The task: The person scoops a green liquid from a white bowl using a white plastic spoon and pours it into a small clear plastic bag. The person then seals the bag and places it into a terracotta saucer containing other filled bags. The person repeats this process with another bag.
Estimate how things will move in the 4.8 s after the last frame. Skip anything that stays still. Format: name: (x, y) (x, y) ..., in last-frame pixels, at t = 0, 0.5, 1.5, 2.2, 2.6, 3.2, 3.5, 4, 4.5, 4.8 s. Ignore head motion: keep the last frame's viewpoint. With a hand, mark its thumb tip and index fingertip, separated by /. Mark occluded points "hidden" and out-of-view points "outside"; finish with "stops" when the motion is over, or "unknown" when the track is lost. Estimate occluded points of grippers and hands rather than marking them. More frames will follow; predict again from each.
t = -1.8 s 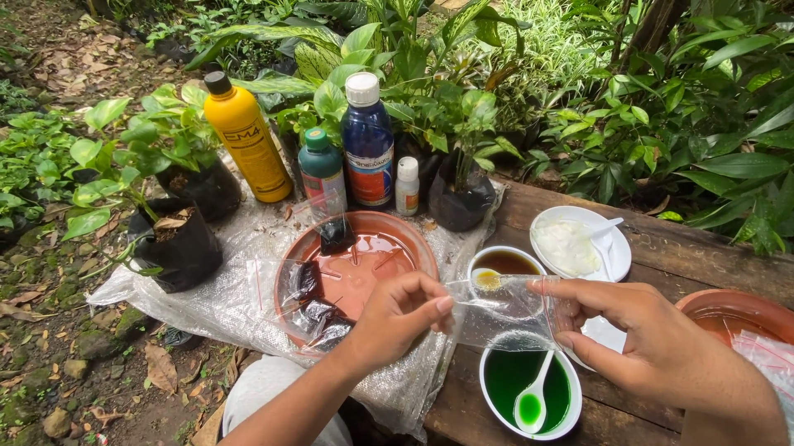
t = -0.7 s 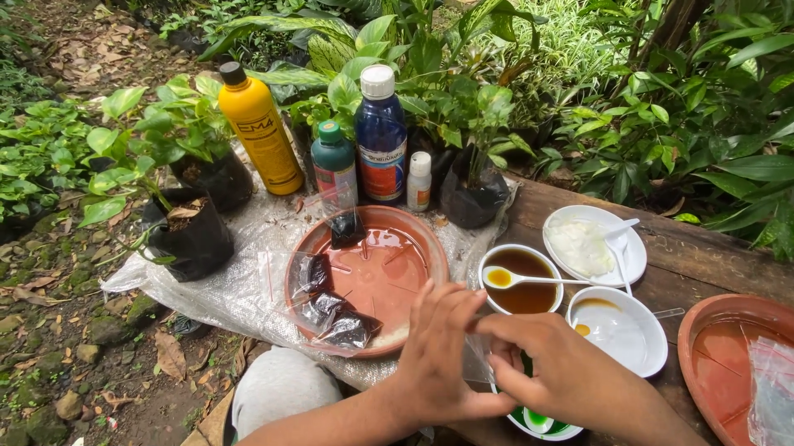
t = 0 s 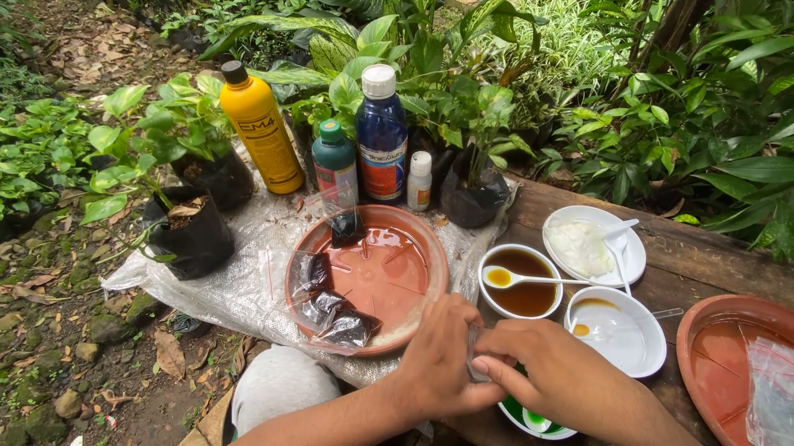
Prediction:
small clear zip bag: (475, 354) (481, 348) (482, 353) (476, 359) (480, 356) (509, 318) (509, 310) (519, 297) (518, 301) (527, 299)
left hand: (497, 368)/(475, 334) (500, 366)/(481, 320) (493, 366)/(484, 332) (499, 351)/(483, 312) (503, 357)/(481, 321) (455, 288)/(458, 310) (457, 291)/(458, 302) (478, 318)/(479, 320) (480, 322)/(484, 333) (476, 319)/(472, 335)
right hand: (476, 367)/(498, 375) (489, 366)/(492, 362) (452, 412)/(438, 316) (447, 402)/(442, 297) (446, 414)/(437, 297) (510, 399)/(501, 267) (521, 401)/(525, 252) (546, 376)/(548, 238) (545, 377)/(536, 251) (550, 370)/(549, 245)

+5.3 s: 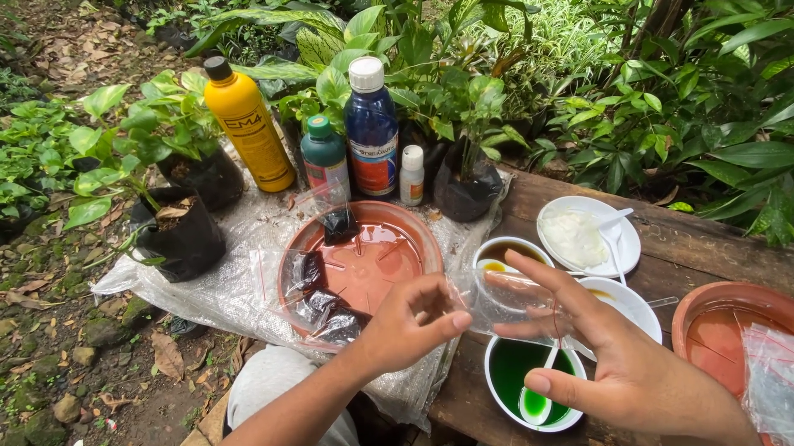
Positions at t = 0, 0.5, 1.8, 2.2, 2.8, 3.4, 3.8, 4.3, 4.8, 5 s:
small clear zip bag: (506, 305) (500, 305) (481, 325) (488, 328) (484, 340) (487, 345) (482, 342) (483, 344) (482, 347) (483, 353)
white plastic spoon: (547, 369) (547, 369) (547, 369) (547, 369) (547, 369) (547, 369) (567, 343) (566, 354) (555, 359) (557, 359)
left hand: (466, 310)/(459, 317) (458, 297)/(455, 309) (495, 358)/(470, 281) (500, 361)/(486, 311) (500, 373)/(479, 334) (522, 389)/(492, 315) (516, 379)/(484, 322) (513, 380)/(483, 324) (513, 385)/(483, 326) (513, 398)/(487, 323)
right hand: (524, 381)/(507, 257) (521, 380)/(505, 253) (480, 394)/(471, 360) (465, 419)/(464, 386) (473, 444)/(458, 399) (572, 313)/(568, 297) (566, 335)/(566, 318) (568, 370)/(605, 376) (580, 409)/(608, 405) (586, 404)/(599, 412)

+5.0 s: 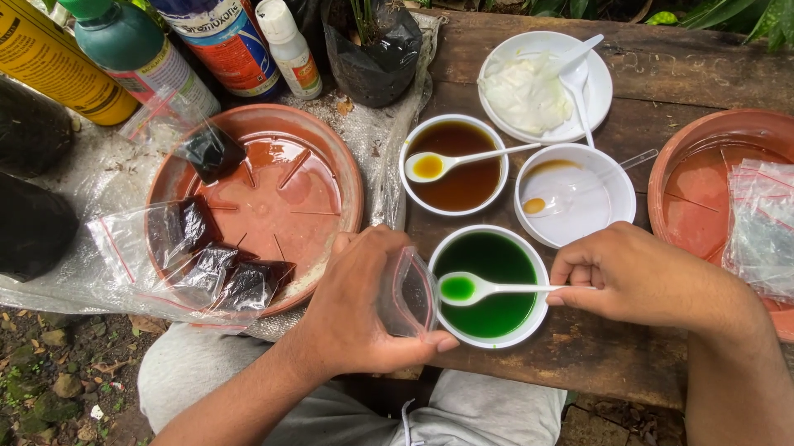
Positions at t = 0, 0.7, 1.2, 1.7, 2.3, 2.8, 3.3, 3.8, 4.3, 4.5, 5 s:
small clear zip bag: (408, 295) (419, 309) (423, 309) (420, 296) (421, 302) (422, 301) (423, 297) stops
white plastic spoon: (500, 289) (513, 281) (516, 271) (524, 264) (458, 292) (434, 315) (432, 316) (489, 274) (534, 236) (530, 235) (512, 251)
left hand: (452, 343)/(410, 252) (455, 368)/(426, 273) (451, 350)/(425, 285) (440, 324)/(417, 279) (441, 324)/(419, 281) (445, 324)/(422, 281) (441, 321)/(418, 281) (441, 319)/(414, 281) (442, 317)/(416, 276) stops
right hand: (548, 303)/(562, 308) (562, 284)/(555, 278) (570, 269)/(563, 267) (590, 258)/(579, 257) (508, 293)/(501, 282) (456, 319)/(462, 301) (470, 331)/(464, 313) (580, 240)/(557, 235) (602, 168)/(577, 200) (585, 170)/(565, 199) (550, 188)/(534, 214)

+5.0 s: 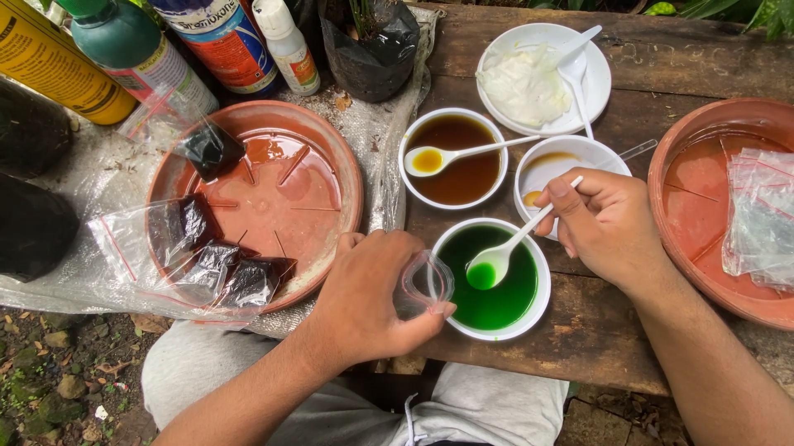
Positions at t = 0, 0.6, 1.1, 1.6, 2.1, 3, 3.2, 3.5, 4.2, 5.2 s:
white plastic spoon: (516, 239) (509, 262) (510, 269) (515, 264) (539, 247) (471, 271) (463, 275) (460, 285) (507, 225) (516, 216)
left hand: (446, 309)/(421, 266) (446, 310)/(422, 269) (447, 309)/(422, 270) (451, 310)/(423, 271) (454, 312)/(428, 249) (451, 314)/(423, 268) (450, 311)/(423, 268) (449, 309)/(423, 268) (447, 299)/(411, 260) (448, 301)/(416, 266)
right hand: (551, 179)/(536, 205) (532, 199)/(525, 228) (524, 209)/(517, 237) (535, 197)/(528, 230) (585, 169)/(567, 200) (519, 249)/(506, 254) (492, 282)/(484, 270) (484, 292)/(472, 276) (573, 201)/(553, 191) (568, 164)/(547, 185)

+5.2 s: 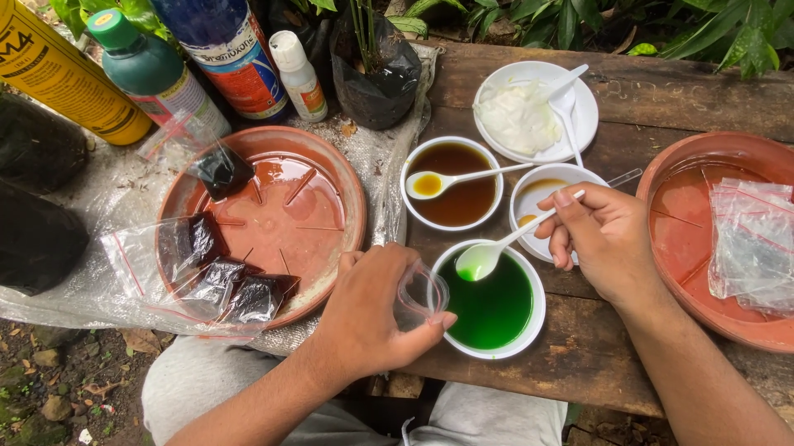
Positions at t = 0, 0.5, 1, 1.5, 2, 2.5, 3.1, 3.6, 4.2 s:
white plastic spoon: (511, 238) (504, 251) (515, 252) (524, 254) (511, 268) (464, 292) (518, 248) (517, 245) (502, 253)
left hand: (446, 317)/(416, 284) (448, 320)/(417, 283) (455, 334)/(420, 284) (455, 331)/(422, 291) (458, 333)/(428, 287) (455, 331)/(423, 289) (453, 323)/(421, 287) stops
right hand: (559, 190)/(539, 209) (546, 199)/(527, 221) (559, 195)/(543, 219) (577, 192)/(561, 218) (577, 213)/(554, 234) (510, 280)/(492, 277) (593, 223)/(567, 223) (564, 198)/(550, 215) (542, 205)/(525, 219)

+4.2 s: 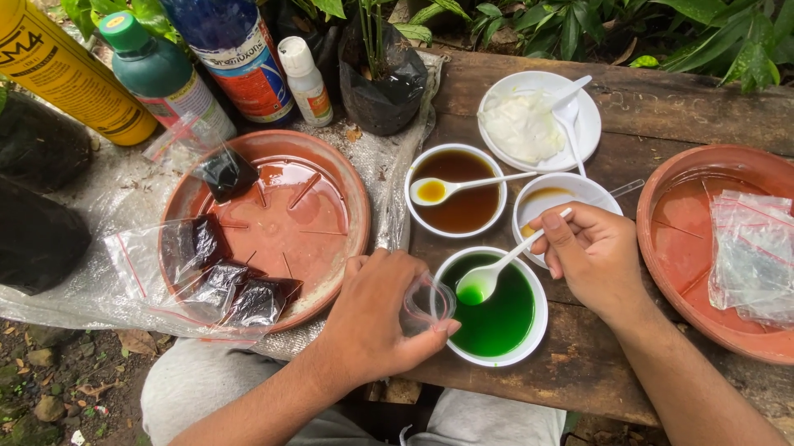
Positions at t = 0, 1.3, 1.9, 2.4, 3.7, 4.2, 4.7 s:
white plastic spoon: (506, 260) (507, 297) (528, 281) (505, 283) (534, 252) (512, 252) (514, 253)
right hand: (547, 213)/(530, 227) (526, 237)/(519, 263) (566, 211)/(553, 237) (568, 231)/(548, 249) (594, 196)/(579, 213) (555, 210)/(542, 224) (558, 204)/(544, 224)

